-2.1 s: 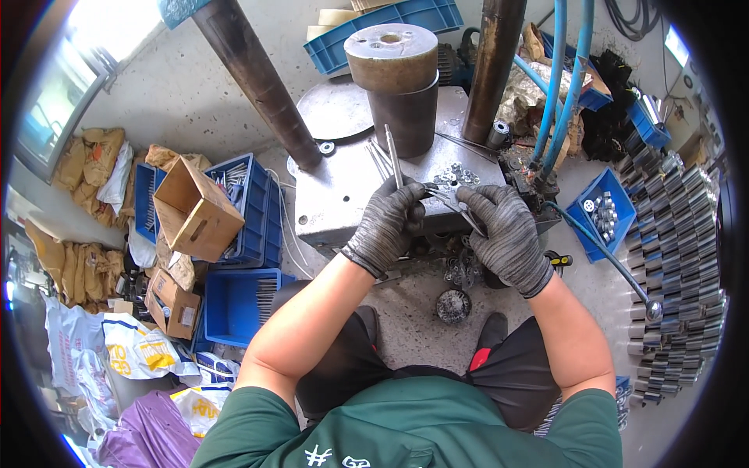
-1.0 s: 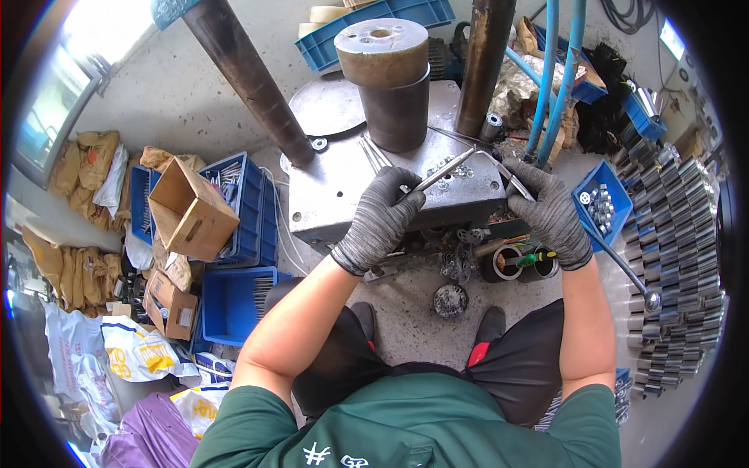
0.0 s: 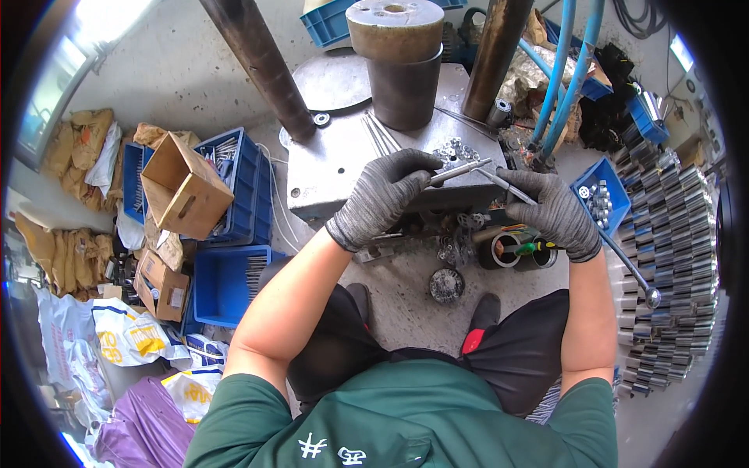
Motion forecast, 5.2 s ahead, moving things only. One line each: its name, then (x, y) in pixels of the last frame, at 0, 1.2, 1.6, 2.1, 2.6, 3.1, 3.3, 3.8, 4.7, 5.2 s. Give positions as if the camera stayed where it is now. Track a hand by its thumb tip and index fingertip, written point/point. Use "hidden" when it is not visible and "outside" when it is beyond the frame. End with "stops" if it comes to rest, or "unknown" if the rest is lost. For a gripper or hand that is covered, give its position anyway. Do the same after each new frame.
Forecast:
bent-tip circlip pliers: (510, 188) (466, 203) (460, 194) (450, 185) (480, 139) (482, 139) (482, 142) (479, 146) (464, 151) (492, 142)
steel shaft: (446, 175) (442, 159) (397, 125) (388, 134) (391, 136) (434, 135) (437, 135) (444, 140) (421, 141) (409, 142)
left hand: (430, 177)/(437, 166) (417, 161)/(445, 154) (393, 155)/(408, 125) (392, 137)/(404, 128) (407, 148)/(406, 130) (446, 149)/(442, 144) (451, 150)/(449, 145) (451, 154)/(447, 148) (436, 153)/(436, 155) (428, 148)/(427, 147)
right hand: (511, 212)/(501, 179) (468, 227)/(455, 198) (470, 199)/(462, 182) (452, 184)/(453, 175) (464, 148)/(469, 141) (460, 147)/(466, 141) (458, 149)/(465, 144) (455, 158)/(462, 147) (454, 159)/(463, 151) (475, 161)/(476, 140)

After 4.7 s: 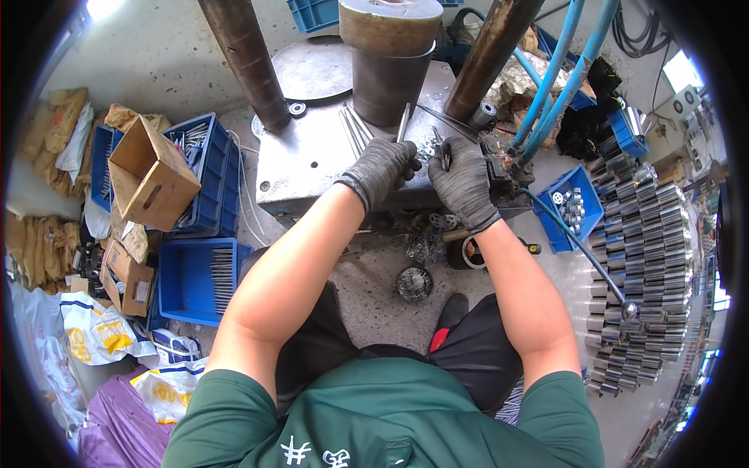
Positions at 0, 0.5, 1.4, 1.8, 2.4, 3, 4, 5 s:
bent-tip circlip pliers: (444, 152) (475, 145) (442, 183) (487, 163) (460, 199) (456, 199) (465, 174) (432, 192)
steel shaft: (400, 138) (387, 138) (381, 148) (405, 152) (416, 184) (407, 183) (366, 149) (284, 142)
left hand: (415, 151)/(414, 154) (408, 147)/(406, 145) (396, 154)/(394, 155) (399, 157)/(405, 147) (410, 183)/(415, 171) (405, 179)/(412, 175) (369, 158)/(368, 152) (349, 161)/(353, 147)
right hand: (433, 160)/(442, 152) (456, 164)/(457, 142) (463, 195)/(446, 161) (479, 182)/(475, 149) (465, 218)/(453, 185) (458, 222)/(446, 185) (462, 205)/(452, 184) (441, 196)/(437, 182)

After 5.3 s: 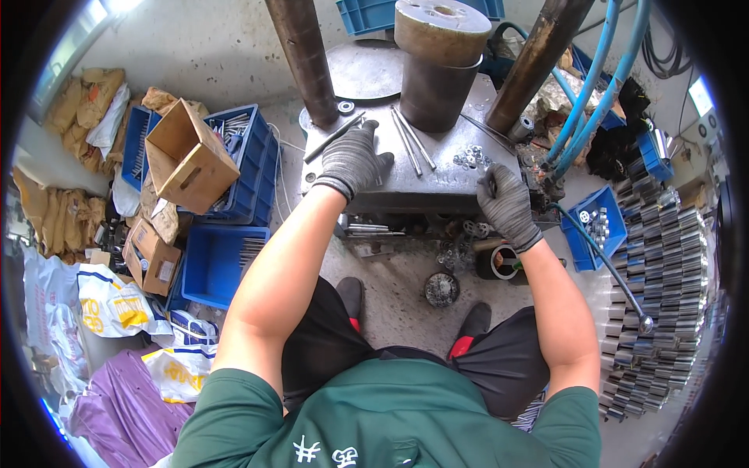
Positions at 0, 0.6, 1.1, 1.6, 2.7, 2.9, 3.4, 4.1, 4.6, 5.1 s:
bent-tip circlip pliers: (488, 185) (512, 175) (505, 189) (503, 196) (520, 168) (500, 172) (476, 194) (518, 178) (509, 199) (484, 208)
steel shaft: (408, 135) (413, 130) (475, 175) (476, 178) (420, 149) (415, 150) (418, 152) (453, 164) (462, 178) (463, 180)
left hand: (386, 153)/(373, 128) (427, 152)/(433, 135) (472, 195)/(468, 182) (473, 192)/(473, 179) (437, 154)/(435, 157) (436, 158)/(434, 161) (438, 164)/(433, 167) (443, 171)/(440, 162) (452, 186)/(453, 175) (445, 189)/(460, 177)
right hand: (482, 188)/(485, 180) (487, 181)/(493, 174) (485, 190)/(484, 185) (491, 194)/(472, 188) (498, 171)/(501, 157) (499, 203)/(504, 159) (491, 213)/(477, 176) (513, 197)/(508, 164) (511, 218)/(502, 189) (492, 231)/(476, 201)

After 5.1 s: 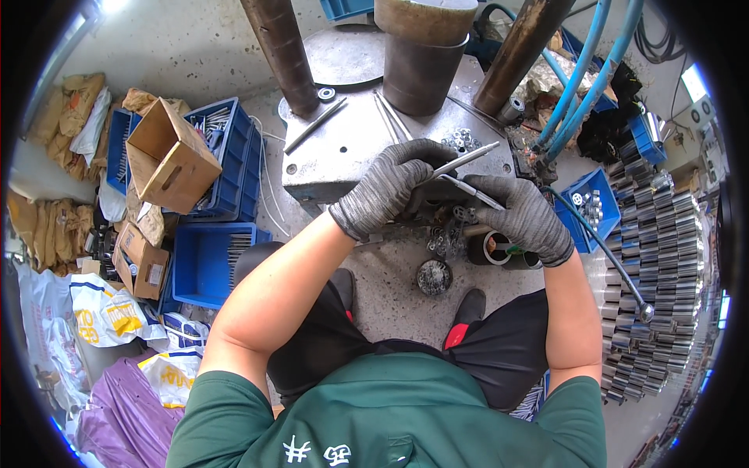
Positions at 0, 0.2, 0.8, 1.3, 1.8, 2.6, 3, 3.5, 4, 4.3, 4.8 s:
bent-tip circlip pliers: (475, 193) (468, 199) (474, 197) (471, 205) (472, 187) (490, 175) (494, 176) (494, 173) (486, 158) (508, 141) (469, 181)
steel shaft: (452, 165) (452, 171) (457, 163) (438, 144) (403, 127) (451, 164) (463, 173) (463, 182) (439, 142) (411, 138) (401, 141)
left hand: (432, 174)/(449, 161) (435, 176)/(454, 163) (433, 172)/(453, 153) (420, 146)/(443, 134) (408, 138)/(419, 119) (458, 182)/(452, 165) (463, 187)/(457, 169) (455, 188)/(454, 174) (451, 162)/(447, 157) (429, 146)/(427, 148) (421, 152)/(422, 155)
right hand: (484, 218)/(466, 186) (474, 223)/(457, 191) (479, 215)/(463, 184) (469, 227)/(458, 196) (474, 187)/(474, 171) (465, 181)/(471, 168) (469, 180)/(471, 170) (469, 182)/(468, 174) (473, 167)/(480, 146) (488, 155)/(498, 138) (485, 203)/(472, 159)

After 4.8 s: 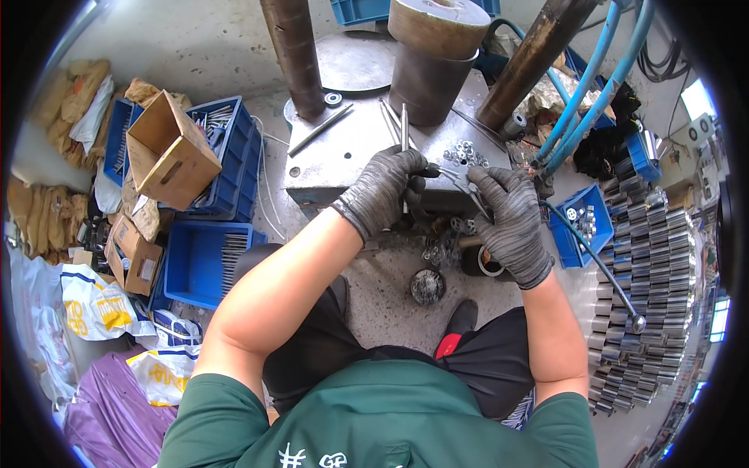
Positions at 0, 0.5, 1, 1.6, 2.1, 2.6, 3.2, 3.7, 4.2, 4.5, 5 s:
bent-tip circlip pliers: (470, 192) (463, 192) (504, 180) (492, 201) (485, 211) (482, 214) (494, 204) (492, 194) (461, 198) (465, 194) (485, 183)
steel shaft: (405, 150) (407, 153) (432, 152) (443, 185) (445, 193) (444, 198) (370, 133) (333, 121) (326, 131) stops
steel shaft: (391, 126) (391, 126) (391, 126) (391, 126) (391, 126) (391, 126) (391, 126) (391, 126) (382, 140) (384, 134) (388, 122)
left hand: (424, 161)/(424, 165) (423, 161)/(421, 161) (425, 161)/(432, 150) (434, 184)/(442, 168) (444, 191)/(446, 186) (440, 193)/(450, 184) (369, 144)/(368, 128) (340, 131)/(338, 118) (387, 146)/(376, 132) (372, 145)/(362, 116) (399, 134)/(404, 123)
right hand: (485, 214)/(475, 171) (480, 212)/(468, 174) (497, 196)/(497, 164) (494, 220)/(487, 189) (488, 231)/(476, 199) (485, 230)/(469, 198) (484, 228)/(476, 207) (494, 207)/(494, 184) (473, 208)/(469, 186) (472, 198)/(469, 182) (470, 187)/(473, 180)

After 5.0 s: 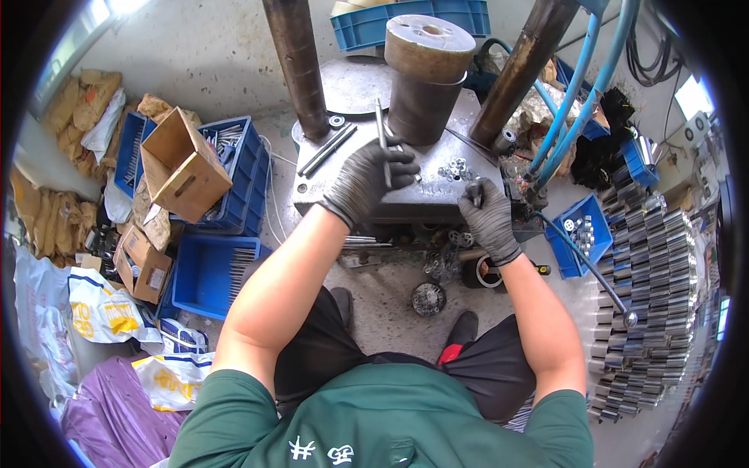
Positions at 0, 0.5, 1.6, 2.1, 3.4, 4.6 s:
bent-tip circlip pliers: (477, 197) (487, 197) (465, 216) (461, 212) (467, 229) (482, 216)
steel shaft: (384, 143) (434, 186) (403, 166) (418, 167) (455, 204) (421, 165)
left hand: (397, 153)/(401, 143) (456, 198)/(454, 199) (412, 175)/(412, 178) (425, 186)/(423, 190) (437, 202)/(449, 198) (405, 171)/(428, 158)
right hand: (464, 201)/(467, 194) (463, 199)/(472, 187) (477, 228)/(467, 195) (479, 228)/(468, 194) (474, 252)/(458, 219) (487, 218)/(481, 202)

